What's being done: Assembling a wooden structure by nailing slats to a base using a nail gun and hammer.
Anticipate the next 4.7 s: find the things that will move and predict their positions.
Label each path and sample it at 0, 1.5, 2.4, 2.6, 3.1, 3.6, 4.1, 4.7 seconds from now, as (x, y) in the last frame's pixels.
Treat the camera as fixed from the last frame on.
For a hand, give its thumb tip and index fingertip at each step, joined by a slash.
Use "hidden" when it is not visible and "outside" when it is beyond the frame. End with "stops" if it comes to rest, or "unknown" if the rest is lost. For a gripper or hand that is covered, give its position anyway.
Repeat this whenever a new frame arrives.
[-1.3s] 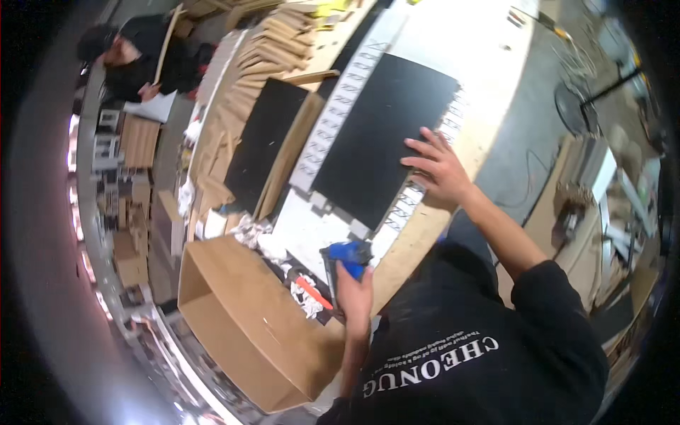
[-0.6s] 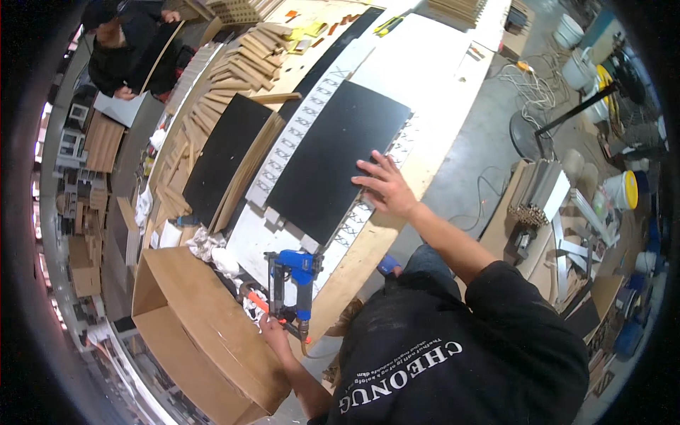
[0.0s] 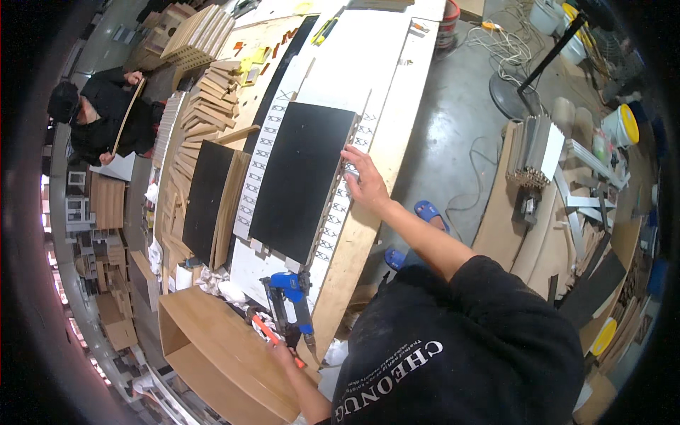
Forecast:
orange-handled claw hammer: (269, 334) (347, 242) (349, 240) (354, 241) (352, 240) (347, 237) (357, 243) (356, 243)
left hand: (283, 340)/(276, 338) (322, 277)/(314, 266) (320, 277)/(312, 267) (324, 280)/(316, 270) (322, 279)/(314, 268) (318, 274)/(309, 264) (320, 281)/(312, 268) (320, 281)/(312, 270)
right hand: (351, 177)/(346, 153) (324, 178)/(343, 126) unknown

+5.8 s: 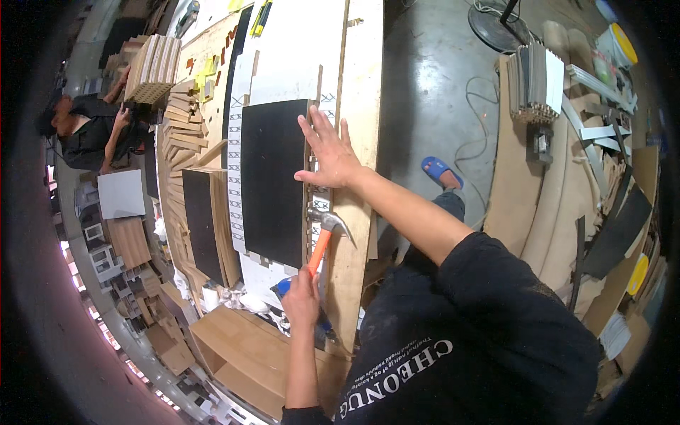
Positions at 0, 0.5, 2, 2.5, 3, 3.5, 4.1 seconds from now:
orange-handled claw hammer: (320, 250) (318, 249) (300, 247) (315, 253) (306, 246) (317, 254) (311, 252)
left hand: (316, 276)/(306, 268) (316, 272)/(309, 264) (281, 264)/(293, 237) (294, 272)/(304, 245) (286, 266)/(296, 237) (301, 276)/(305, 247) (300, 274)/(298, 248)
right hand: (300, 177)/(303, 117) (339, 234)/(337, 205) (299, 200)/(279, 167) (296, 199)/(279, 169) (293, 187)/(281, 170) stops

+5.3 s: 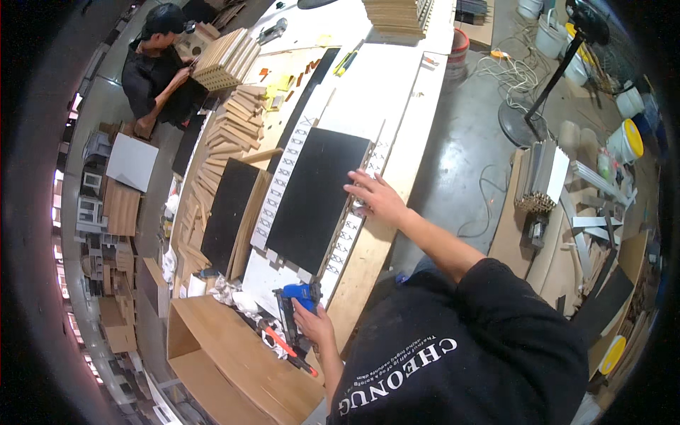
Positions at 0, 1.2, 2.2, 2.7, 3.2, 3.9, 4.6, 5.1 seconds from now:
blue pneumatic nail gun: (299, 303) (290, 282) (304, 251) (303, 265) (312, 242) (315, 229) (312, 227) (320, 217)
left hand: (319, 307)/(292, 299) (288, 299)/(288, 300) (306, 268)/(300, 269) (312, 282)/(306, 283) (316, 256)/(304, 251) (313, 245)/(308, 247) (312, 247)/(305, 251) (317, 239)/(307, 236)
right hand: (360, 208)/(351, 191) (355, 183)/(378, 144) (357, 193)/(349, 166) (342, 231)/(333, 223) (343, 227)/(329, 221) (359, 156)/(359, 139) stops

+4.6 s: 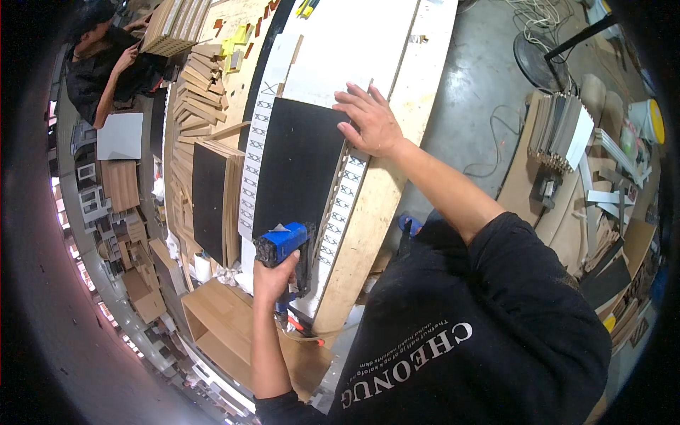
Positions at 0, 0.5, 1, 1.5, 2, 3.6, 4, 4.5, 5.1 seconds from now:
blue pneumatic nail gun: (288, 251) (290, 247) (290, 242) (289, 240) (287, 226) (243, 239) (300, 238) (374, 232) (370, 241)
left hand: (296, 252)/(290, 253) (299, 248)/(289, 240) (298, 242)/(291, 237) (297, 242)/(288, 236) (296, 231)/(284, 216) (263, 254)/(250, 237) (310, 266)/(303, 226) (319, 283)/(307, 269) (348, 319)/(316, 294)

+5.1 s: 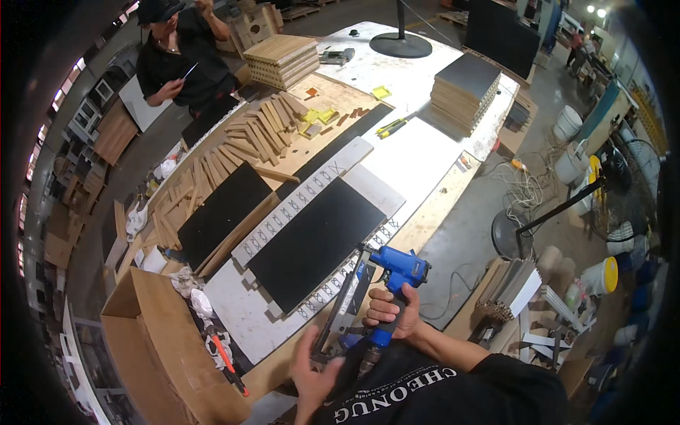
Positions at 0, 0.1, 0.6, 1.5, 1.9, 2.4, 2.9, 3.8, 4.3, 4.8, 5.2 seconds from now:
blue pneumatic nail gun: (380, 292) (373, 296) (287, 316) (341, 245) (342, 242) (350, 235) (356, 231) (365, 222) (380, 211) (381, 208) (352, 238)
left hand: (334, 353)/(307, 327) (273, 346)/(281, 322) (289, 331)/(289, 325) (331, 252)/(323, 251) (333, 252)/(324, 247) (341, 245)/(330, 242) (345, 239)/(337, 239) (354, 232)/(343, 227) (366, 217)/(356, 216) (368, 216)/(359, 216) (343, 242)/(328, 230)
right hand: (408, 283)/(393, 299) (397, 287)/(387, 302) (305, 367)/(293, 338) (371, 219)/(371, 218) (373, 218)/(371, 218) (373, 218)/(371, 217) (375, 216)/(371, 217) (377, 216)/(371, 218) (383, 227)/(381, 197) (383, 228)/(381, 197) (379, 229)/(374, 205)

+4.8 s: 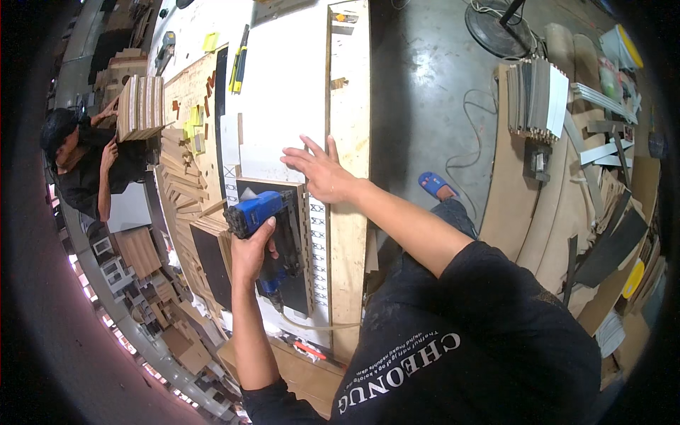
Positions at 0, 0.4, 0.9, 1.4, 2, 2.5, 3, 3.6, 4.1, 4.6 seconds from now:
blue pneumatic nail gun: (263, 223) (267, 273) (302, 333) (306, 339) stops
orange-handled claw hammer: (307, 350) (307, 350) (307, 350) (307, 350) (307, 350) (307, 350) (307, 350) (313, 345) (317, 340) (296, 344)
black panel with wooden slats: (277, 228) (277, 228) (277, 228) (277, 228) (281, 240) (267, 263) (265, 273) (259, 265) (266, 260) (226, 95)
left hand: (273, 219)/(270, 219) (274, 265)/(261, 255) (314, 329)/(301, 333) (317, 301)/(301, 303) (313, 308)/(294, 311) (279, 329)/(267, 328) (268, 326)/(255, 322) (327, 340)/(320, 342) (329, 345)/(322, 346) (287, 338)/(289, 334)
right hand: (317, 181)/(285, 158) (315, 184)/(288, 169) (314, 187)/(305, 168) (316, 176)/(306, 162) (293, 193)/(288, 172) (261, 221)/(244, 192) (252, 267)/(222, 267) (250, 277)/(240, 285) (260, 265)/(245, 275) (211, 94)/(191, 108)

